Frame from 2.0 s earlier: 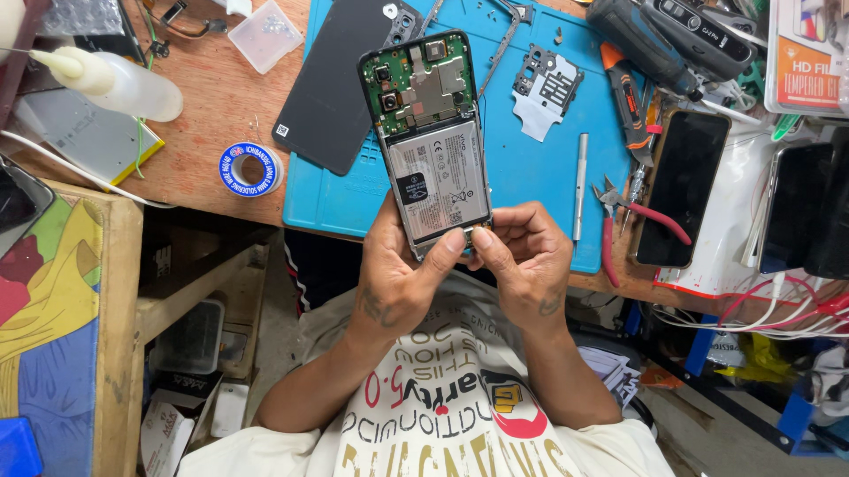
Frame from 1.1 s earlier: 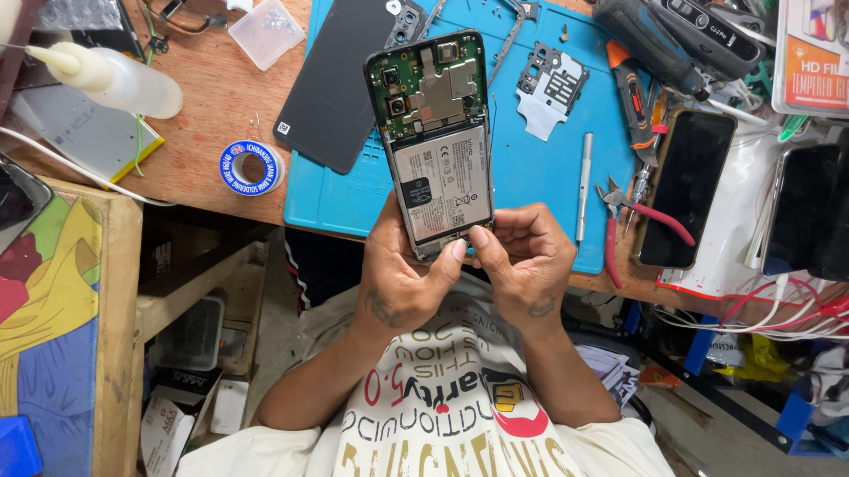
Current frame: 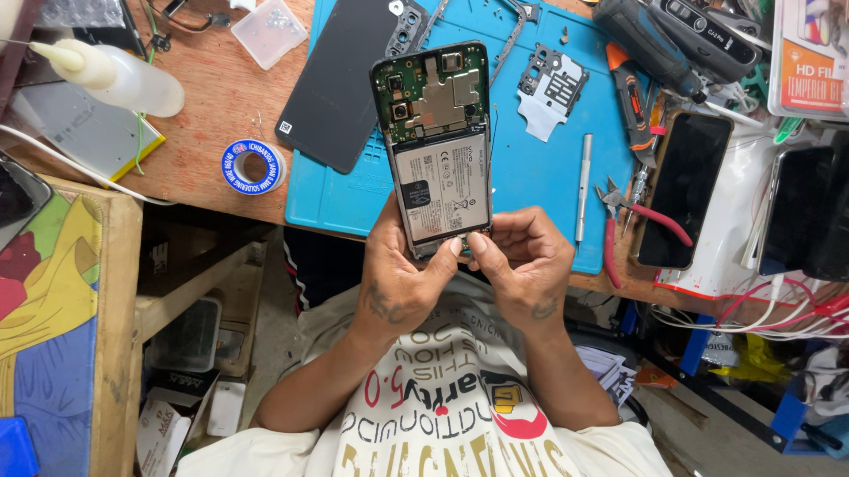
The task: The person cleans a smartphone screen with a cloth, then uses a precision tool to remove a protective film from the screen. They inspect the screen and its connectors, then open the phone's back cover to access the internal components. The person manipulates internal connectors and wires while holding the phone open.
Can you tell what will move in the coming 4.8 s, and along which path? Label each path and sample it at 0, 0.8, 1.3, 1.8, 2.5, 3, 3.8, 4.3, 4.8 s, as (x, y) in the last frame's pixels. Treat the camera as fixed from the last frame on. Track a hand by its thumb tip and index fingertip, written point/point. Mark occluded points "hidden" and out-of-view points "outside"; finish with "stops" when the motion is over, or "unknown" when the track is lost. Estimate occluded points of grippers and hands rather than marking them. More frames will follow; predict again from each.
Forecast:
opened smartphone with exposed battery and circuit board: (435, 148) (439, 160) (481, 210) (490, 215) (487, 216) (492, 222) (491, 228) (487, 230) (474, 227)
left hand: (455, 243)/(444, 192) (460, 249)/(448, 198) (467, 284)/(466, 245) (470, 284)/(468, 250) (469, 295)/(470, 250) (462, 277)/(478, 238) (459, 225)/(471, 238) (462, 229)/(475, 228) (452, 219)/(475, 228)
right hand: (476, 238)/(489, 227) (489, 251)/(496, 228) (539, 200)/(535, 173) (537, 206)/(543, 186) (535, 206)/(540, 185) (523, 221)/(531, 184) (490, 219)/(525, 182) (486, 218)/(518, 183) (499, 225)/(509, 171)

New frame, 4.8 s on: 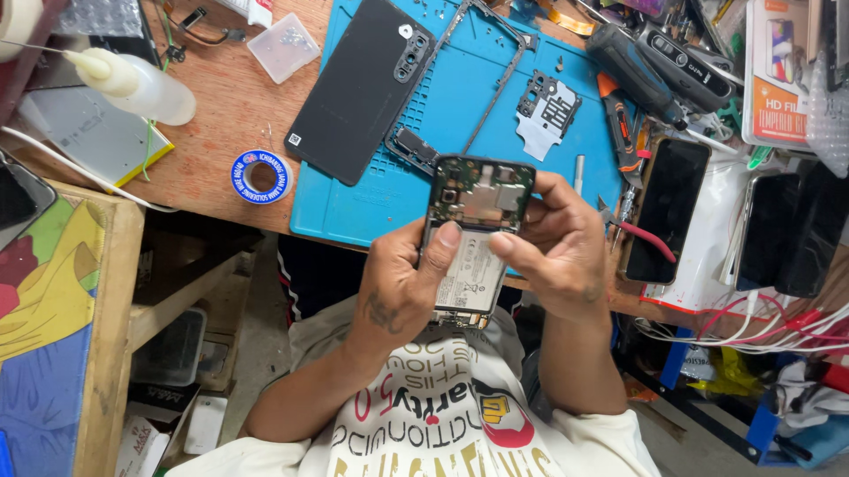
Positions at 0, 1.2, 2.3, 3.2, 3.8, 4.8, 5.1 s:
opened smartphone with exposed battery and circuit board: (475, 238) (438, 206) (432, 205) (422, 193) (419, 193) (429, 202) (421, 199)
left hand: (456, 229)/(475, 239) (452, 230)/(449, 208) (448, 234)/(444, 209) (438, 220)/(430, 200) (432, 213)/(433, 191) (440, 223)/(443, 196) (432, 216)/(436, 195)
right hand: (499, 237)/(509, 185) (497, 278)/(508, 241) (489, 280)/(503, 240) (489, 263)/(499, 232) (502, 264)/(503, 234) (496, 247)/(501, 233) (501, 265)/(500, 251)

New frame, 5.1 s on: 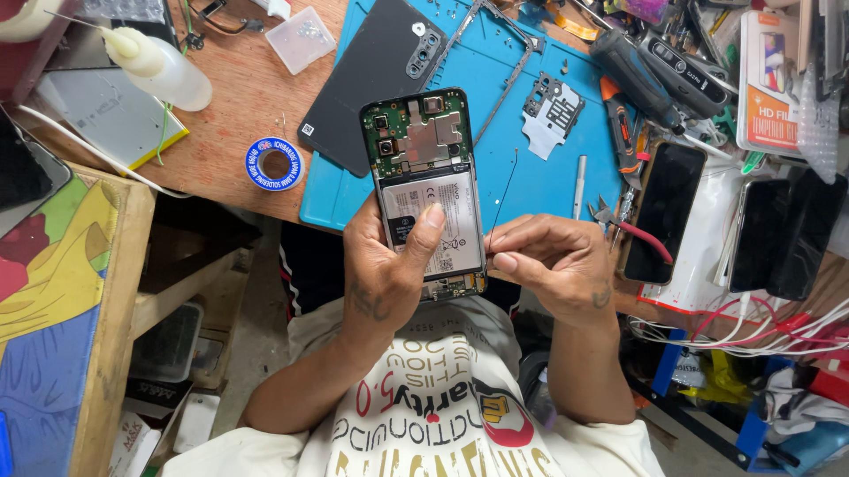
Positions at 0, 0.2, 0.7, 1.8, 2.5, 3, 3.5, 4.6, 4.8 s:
opened smartphone with exposed battery and circuit board: (427, 193) (427, 195) (428, 195) (427, 195) (438, 201) (457, 216) (470, 227) (479, 241) (479, 240)
left hand: (438, 210)/(442, 190) (438, 211)/(442, 192) (438, 211)/(442, 192) (440, 215)/(439, 188) (447, 221)/(448, 191) (464, 236)/(473, 206) (475, 252)/(480, 216) (483, 270)/(477, 242) (482, 271)/(476, 244)
right hand: (503, 261)/(502, 248) (499, 266)/(497, 252) (497, 270)/(498, 256) (493, 258)/(498, 246) (497, 232)/(504, 223) (511, 217)/(521, 209) (526, 207)/(535, 198) (534, 223)/(545, 214) (534, 223)/(544, 214)

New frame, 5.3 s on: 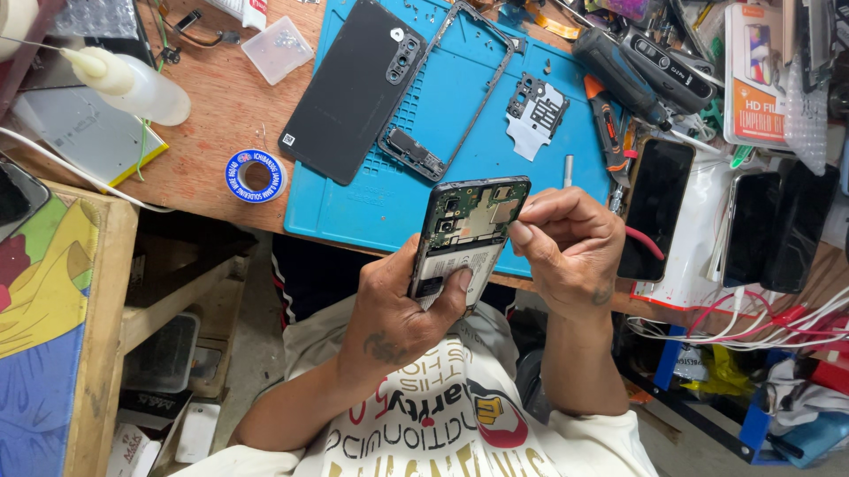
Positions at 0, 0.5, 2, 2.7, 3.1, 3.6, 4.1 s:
opened smartphone with exposed battery and circuit board: (463, 245) (461, 242) (455, 233) (457, 235) (459, 236) (466, 240) (478, 234)
left hand: (467, 275)/(459, 250) (464, 273)/(458, 249) (444, 264)/(454, 207) (448, 274)/(456, 215) (447, 277)/(459, 220) (448, 283)/(463, 225) (464, 284)/(473, 225)
right hand: (518, 226)/(528, 219) (515, 223)/(527, 217) (443, 295)/(457, 204) (454, 302)/(459, 211) (457, 306)/(461, 215) (459, 310)/(465, 220) (459, 311)/(483, 221)

